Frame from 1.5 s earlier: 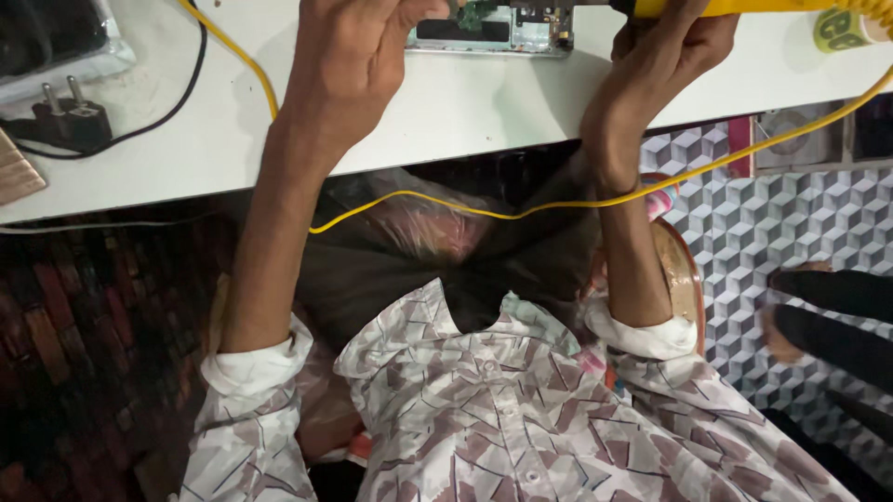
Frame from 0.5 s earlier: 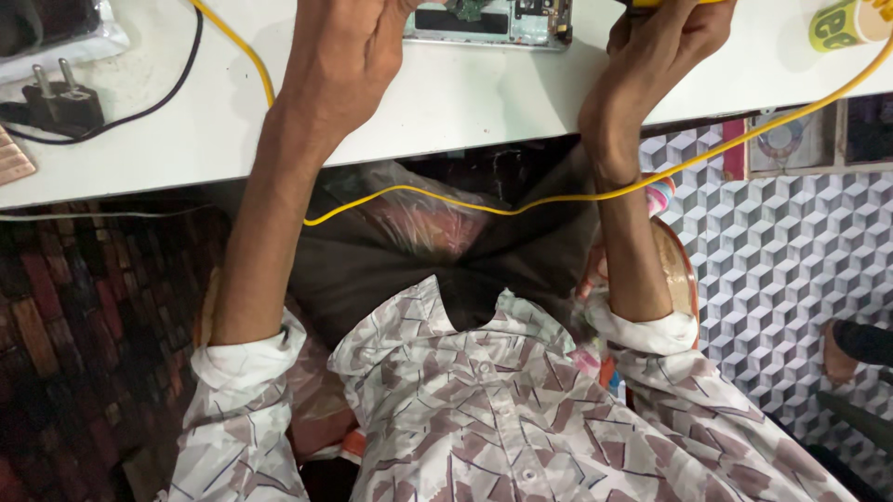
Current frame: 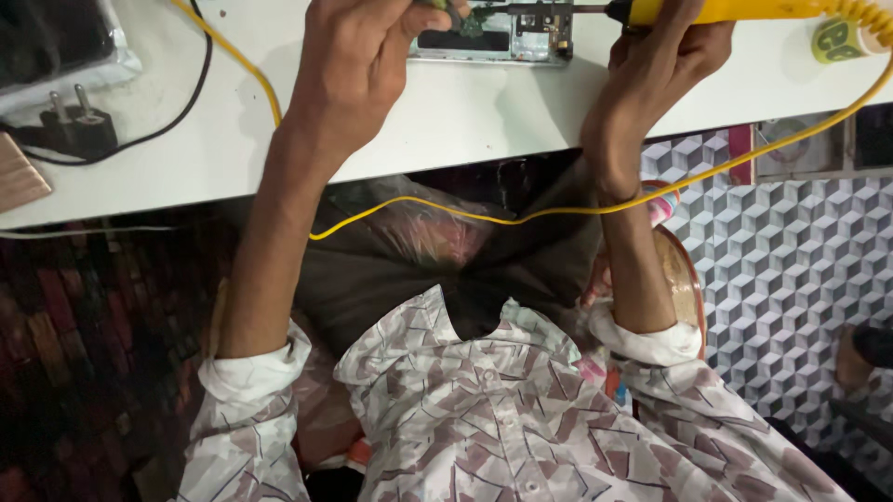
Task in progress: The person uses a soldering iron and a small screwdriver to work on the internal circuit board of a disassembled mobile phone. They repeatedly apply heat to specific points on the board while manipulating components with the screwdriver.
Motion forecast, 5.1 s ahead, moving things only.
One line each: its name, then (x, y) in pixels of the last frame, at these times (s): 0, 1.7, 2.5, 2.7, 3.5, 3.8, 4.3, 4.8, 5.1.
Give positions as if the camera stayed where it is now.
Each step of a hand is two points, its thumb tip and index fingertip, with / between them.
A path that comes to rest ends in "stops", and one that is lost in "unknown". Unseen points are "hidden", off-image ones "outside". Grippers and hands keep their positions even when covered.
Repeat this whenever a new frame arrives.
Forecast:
yellow soldering iron: (684, 10) (597, 13) outside outside outside outside (642, 26) (717, 69) (725, 62)
small green and black screwdriver: (446, 7) (447, 15) (432, 6) outside outside outside outside outside outside
left hand: outside (416, 11)/outside (411, 7)/outside (412, 3)/outside outside outside outside outside outside
right hand: outside/(674, 34) outside (599, 27)/outside outside outside outside outside/(623, 22) (728, 52)/(728, 41) (746, 37)/(725, 36)

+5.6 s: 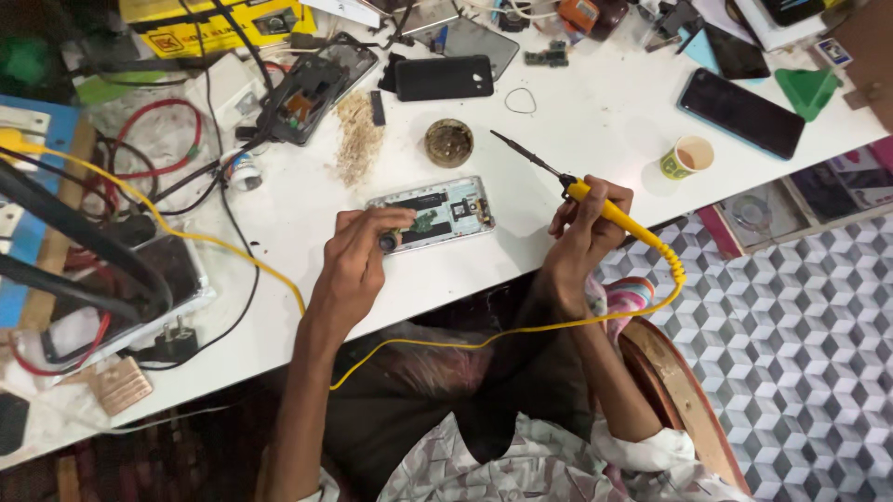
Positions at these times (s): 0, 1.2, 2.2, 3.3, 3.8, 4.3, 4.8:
yellow soldering iron: (594, 201) (601, 206) (574, 177) (543, 172) (544, 170) (563, 177) (558, 199)
small green and black screwdriver: (391, 237) (373, 222) (356, 225) (375, 236) (381, 233) (375, 229) (363, 230)
small green circuit board: (423, 220) (423, 220) (423, 220) (415, 246) stops
left hand: (374, 239)/(404, 220) (372, 222)/(388, 216) (358, 225)/(370, 214) (375, 235)/(387, 228) (381, 237)/(374, 204) (373, 231)/(375, 212) (365, 228)/(373, 215)
right hand: (601, 187)/(591, 185) (614, 190)/(593, 191) (569, 160)/(562, 167) (533, 160)/(528, 165) (533, 160)/(529, 162) (571, 173)/(552, 162) (562, 181)/(543, 192)

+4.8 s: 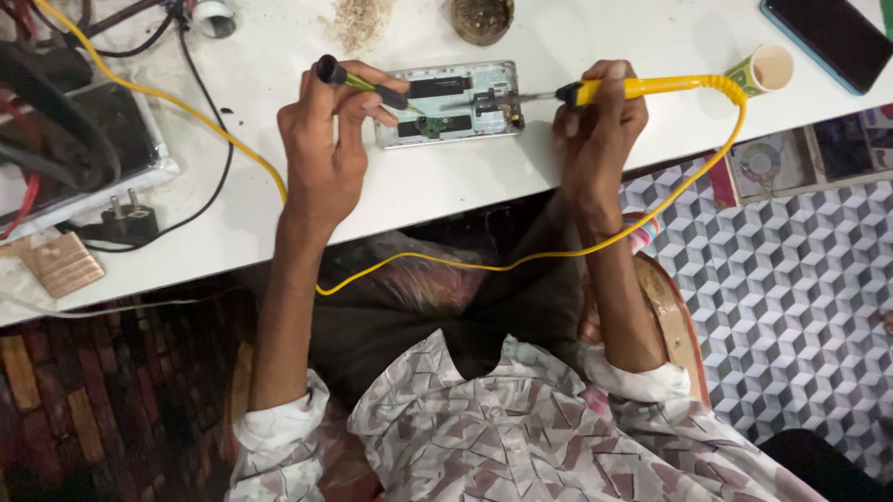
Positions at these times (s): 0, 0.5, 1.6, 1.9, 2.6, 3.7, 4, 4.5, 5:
yellow soldering iron: (611, 91) (606, 90) (596, 93) (594, 95) (549, 82) (520, 80) (542, 75) (538, 77) (524, 53)
small green and black screwdriver: (363, 85) (389, 85) (392, 98) (395, 101) (403, 106) (399, 99) (394, 99) (390, 99) (366, 84)
left hand: (365, 83)/(379, 64) (381, 92)/(392, 66) (384, 101)/(399, 75) (389, 103)/(402, 100) (391, 106)/(407, 100) (396, 102)/(408, 95) (386, 104)/(402, 86) (380, 99)/(399, 89) (366, 76)/(385, 59)
right hand: (625, 65)/(592, 79) (611, 64)/(583, 88) (602, 72)/(571, 89) (597, 75)/(570, 94) (560, 71)/(542, 52) (530, 83)/(520, 65) (519, 81)/(515, 61) (508, 82)/(492, 59) (486, 43)/(494, 66)

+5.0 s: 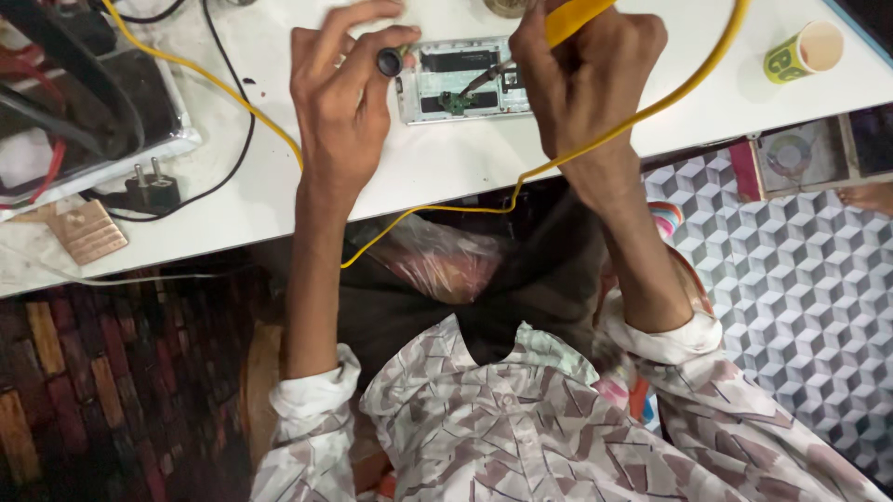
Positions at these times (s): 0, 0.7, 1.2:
yellow soldering iron: (561, 24) (564, 11) (527, 20)
left hand: (397, 51)/(417, 33) (365, 80)/(397, 63) unknown
right hand: (522, 14)/(529, 39) (525, 6)/(542, 24) (503, 26)/(537, 21)

